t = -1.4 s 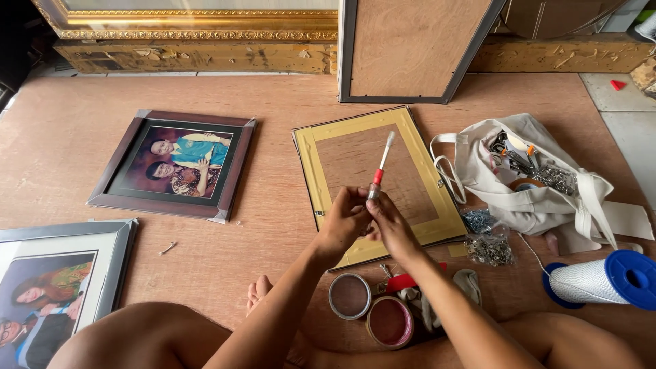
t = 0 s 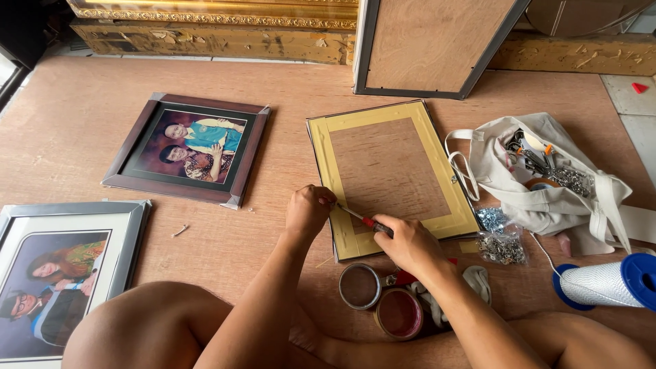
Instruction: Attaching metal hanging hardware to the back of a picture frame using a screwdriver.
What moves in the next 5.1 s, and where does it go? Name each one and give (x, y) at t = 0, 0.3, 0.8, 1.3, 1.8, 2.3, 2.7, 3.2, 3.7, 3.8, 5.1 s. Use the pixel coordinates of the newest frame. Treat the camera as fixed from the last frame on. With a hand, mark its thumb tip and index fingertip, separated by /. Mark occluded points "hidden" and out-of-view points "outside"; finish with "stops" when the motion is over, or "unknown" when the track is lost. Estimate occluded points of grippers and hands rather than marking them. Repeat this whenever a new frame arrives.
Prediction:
right hand: (382, 237)/(376, 223) (377, 238)/(373, 226) (377, 234)/(372, 227) (370, 234)/(369, 224) (377, 228)/(374, 223) (370, 231)/(370, 227) (374, 232)/(375, 222) (379, 228)/(376, 220) (376, 234)/(368, 219) (375, 233)/(368, 218) (375, 239)/(368, 227)

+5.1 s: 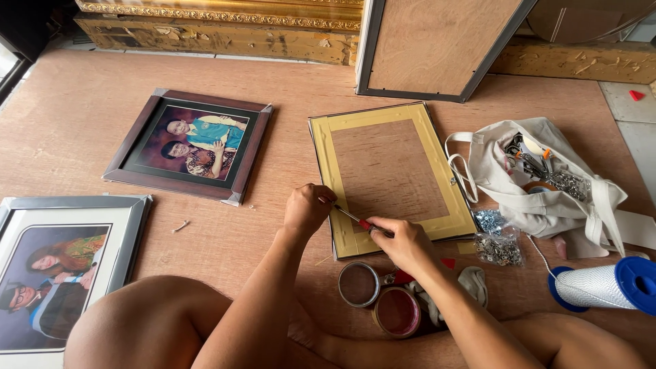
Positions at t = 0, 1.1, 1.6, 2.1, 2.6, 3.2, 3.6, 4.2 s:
red and black handled screwdriver: (364, 223) (363, 226) (363, 224) (359, 224) (357, 228) (361, 222) (368, 224) (377, 244)
right hand: (374, 238)/(368, 226) (372, 240)/(367, 227) (371, 239)/(366, 226) (365, 232)/(362, 220) (366, 227)/(362, 239) (368, 228)/(369, 219) (375, 231)/(372, 221) (390, 257)/(383, 240)

